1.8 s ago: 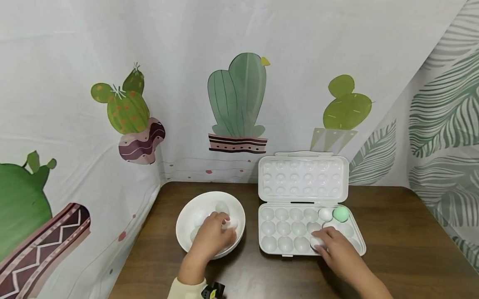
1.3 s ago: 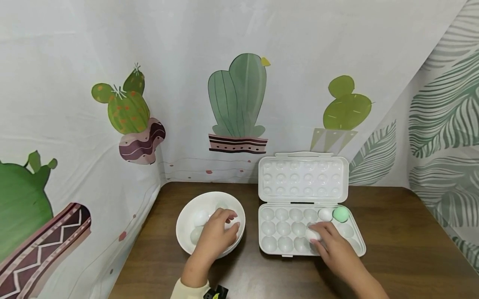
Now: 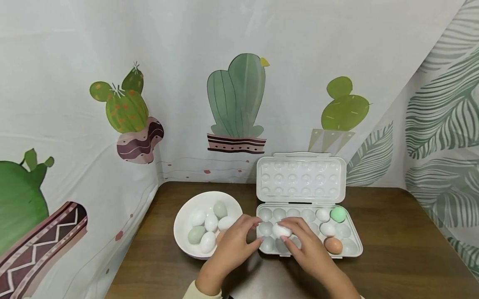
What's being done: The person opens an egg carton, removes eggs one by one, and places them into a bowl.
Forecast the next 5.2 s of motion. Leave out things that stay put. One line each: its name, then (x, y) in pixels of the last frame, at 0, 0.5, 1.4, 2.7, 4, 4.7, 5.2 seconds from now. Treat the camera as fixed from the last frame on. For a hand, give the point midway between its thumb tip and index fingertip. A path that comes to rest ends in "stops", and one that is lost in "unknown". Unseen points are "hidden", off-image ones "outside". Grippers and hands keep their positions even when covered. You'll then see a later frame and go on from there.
white egg: (281, 230) (275, 236) (272, 238) (265, 233) (246, 219) (236, 216) (232, 217)
left hand: (257, 229) (262, 233) (266, 237) (261, 234) (243, 218) (232, 215) (227, 216)
right hand: (275, 230) (268, 235) (265, 238) (271, 233) (300, 232) (314, 235) (322, 238)

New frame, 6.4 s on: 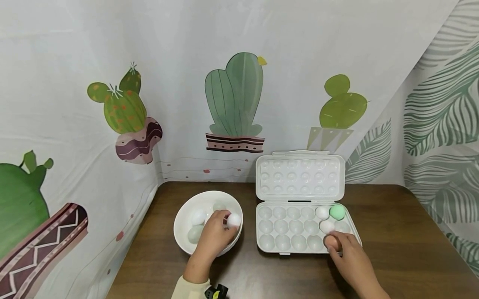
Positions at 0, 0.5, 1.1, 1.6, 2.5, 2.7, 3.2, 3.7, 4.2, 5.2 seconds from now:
white egg: (234, 220) (233, 222) (233, 225) (232, 225) (232, 225) (232, 224) (229, 229) stops
brown egg: (331, 243) (331, 242) (331, 242) (331, 242) (331, 242) (331, 242) (331, 241) (325, 239) (314, 235) (290, 231)
left hand: (228, 220) (228, 222) (226, 224) (226, 225) (227, 224) (228, 223) (228, 218) (235, 216) (248, 221) (260, 229)
right hand: (324, 238) (324, 238) (324, 238) (324, 238) (324, 238) (324, 238) (324, 238) (318, 235) (307, 232) (283, 229)

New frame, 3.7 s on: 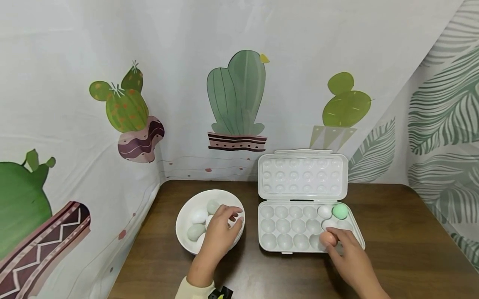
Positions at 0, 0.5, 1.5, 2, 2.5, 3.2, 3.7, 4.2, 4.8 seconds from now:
brown egg: (328, 238) (316, 235) (292, 231) (280, 236) (276, 237) (275, 238) (268, 231) (256, 222) (240, 216)
left hand: (237, 215) (250, 221) (262, 228) (268, 234) (270, 237) (271, 238) (264, 232) (253, 224) (237, 215)
right hand: (320, 235) (309, 232) (285, 229) (272, 233) (270, 234) (269, 235) (278, 228) (289, 222) (304, 215)

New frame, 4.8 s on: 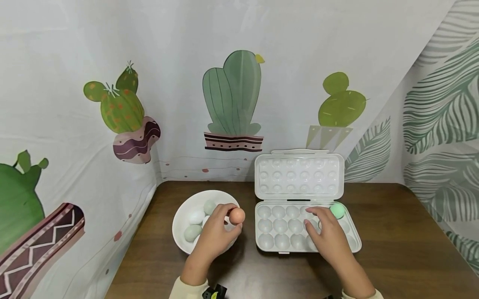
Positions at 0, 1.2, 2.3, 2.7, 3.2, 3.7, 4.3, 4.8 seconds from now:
brown egg: (237, 216) (224, 218) (219, 220) (218, 221) stops
left hand: (234, 215) (220, 217) (215, 219) (215, 220) (213, 220) (212, 223) stops
right hand: (300, 215) (311, 215) (314, 219) (315, 220) stops

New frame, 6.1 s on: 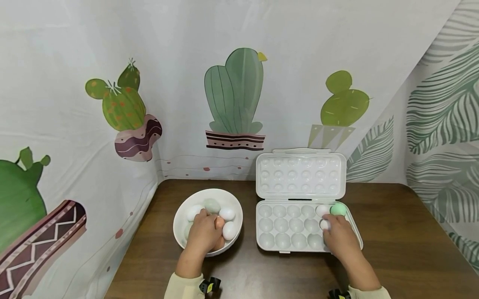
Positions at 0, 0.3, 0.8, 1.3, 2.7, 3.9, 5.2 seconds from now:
white egg: (325, 224) (325, 225) (325, 225) (325, 224) (317, 217) (298, 222) (280, 233)
left hand: (215, 225) (215, 222) (215, 219) (214, 216) (231, 212) (250, 220) (270, 234)
right hand: (319, 223) (319, 223) (319, 222) (320, 221) (310, 213) (290, 220) (273, 229)

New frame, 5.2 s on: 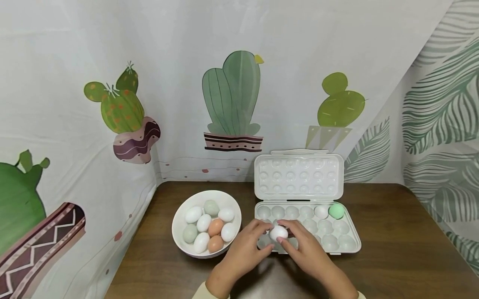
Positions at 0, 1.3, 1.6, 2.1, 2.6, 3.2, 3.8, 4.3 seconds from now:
white egg: (278, 233) (270, 235) (266, 231) (264, 228) (256, 220) (245, 214) (236, 211) (232, 213)
left hand: (268, 235) (266, 234) (263, 231) (260, 228) (253, 220) (242, 214) (232, 211) (228, 212)
right hand: (272, 230) (269, 231) (272, 229) (275, 227) (287, 218) (297, 209) (308, 207) (312, 208)

